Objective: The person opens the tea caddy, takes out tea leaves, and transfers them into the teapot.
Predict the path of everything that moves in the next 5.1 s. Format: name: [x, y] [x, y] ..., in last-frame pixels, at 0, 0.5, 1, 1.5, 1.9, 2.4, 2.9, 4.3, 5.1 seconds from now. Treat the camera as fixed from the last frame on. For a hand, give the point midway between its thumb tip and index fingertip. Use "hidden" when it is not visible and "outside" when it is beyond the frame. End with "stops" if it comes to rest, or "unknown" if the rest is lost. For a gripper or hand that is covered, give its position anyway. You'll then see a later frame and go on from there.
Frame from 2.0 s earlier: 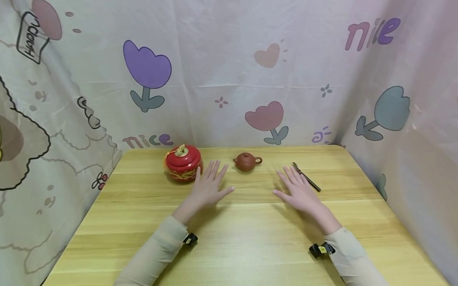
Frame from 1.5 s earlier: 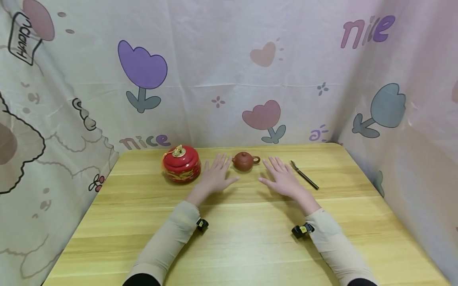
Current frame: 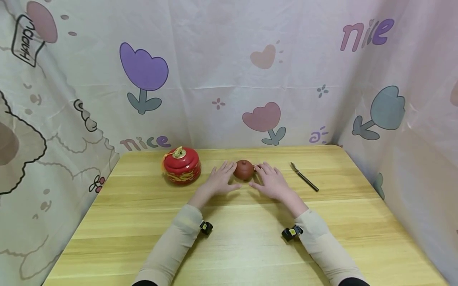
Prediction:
small brown clay teapot: [244, 171] [245, 179] [245, 187] [245, 193] stops
brown clay teapot lid: [244, 164] [245, 172] [245, 180] [245, 185] [245, 186] [245, 186] [245, 186] [243, 186] [246, 184]
right hand: [248, 175] [249, 185] [250, 194] [252, 200] [253, 199] [260, 189] [258, 180] [241, 187] [244, 183]

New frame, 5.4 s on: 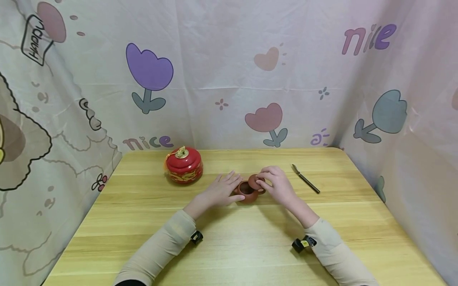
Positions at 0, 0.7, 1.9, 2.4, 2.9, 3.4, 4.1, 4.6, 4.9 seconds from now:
brown clay teapot lid: [255, 182] [276, 185] [277, 195] stops
right hand: [253, 181] [275, 185] [275, 195] [275, 195] [276, 195] [277, 194] [271, 179] [251, 169] [234, 166]

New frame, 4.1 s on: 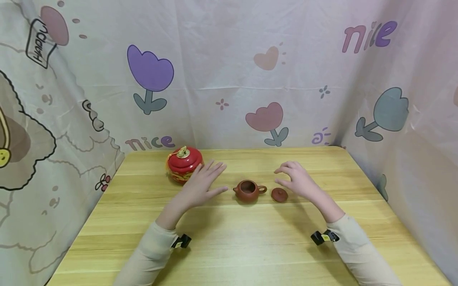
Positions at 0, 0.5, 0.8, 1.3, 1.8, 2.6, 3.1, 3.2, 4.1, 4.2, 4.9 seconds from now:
left hand: [222, 178] [202, 165] [188, 156] [175, 149] [174, 151] [176, 153] [176, 154] [176, 153] [174, 152] [174, 151] [167, 151]
right hand: [272, 178] [251, 168] [235, 165] [213, 160] [198, 159] [192, 157] [187, 158] [188, 159] unknown

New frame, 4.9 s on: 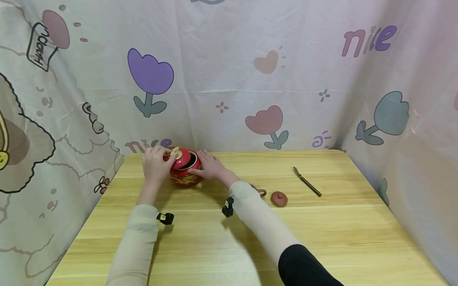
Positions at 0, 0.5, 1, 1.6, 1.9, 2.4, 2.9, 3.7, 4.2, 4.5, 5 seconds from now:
red tea caddy lid with gold knob and tassel: [179, 158] [172, 167] [174, 180] [177, 201] [179, 206] [179, 210] [178, 213] stops
left hand: [167, 154] [161, 163] [163, 177] [168, 197] [171, 201] [170, 205] [168, 212] [168, 213] [164, 196] [161, 183] [165, 167]

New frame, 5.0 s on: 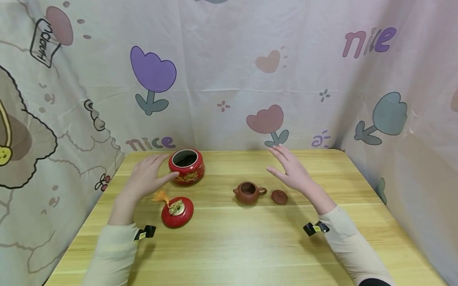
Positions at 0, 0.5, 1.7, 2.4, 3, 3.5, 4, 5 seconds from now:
dark long-handled tea scoop: [308, 180] [308, 180] [308, 180] [307, 182] [309, 180] [306, 176] [295, 167] [257, 151]
left hand: [168, 164] [173, 159] stops
right hand: [265, 159] [290, 168] [313, 180] [313, 193] [317, 188] [316, 182] [306, 173] [267, 153]

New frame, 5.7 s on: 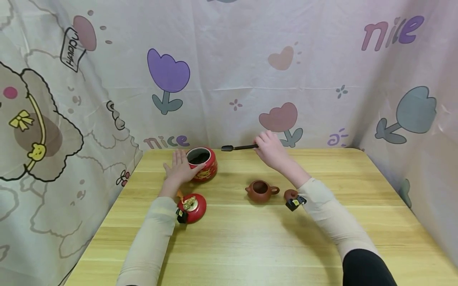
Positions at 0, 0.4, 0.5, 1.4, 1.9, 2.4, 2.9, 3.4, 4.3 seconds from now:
dark long-handled tea scoop: [243, 147] [228, 146] [223, 147] [210, 152] [206, 154] [209, 152] [208, 152] [212, 151] [216, 150]
right hand: [250, 146] [236, 144] [231, 144] [210, 145] [203, 150] [203, 153] [204, 153] [209, 151] [219, 147]

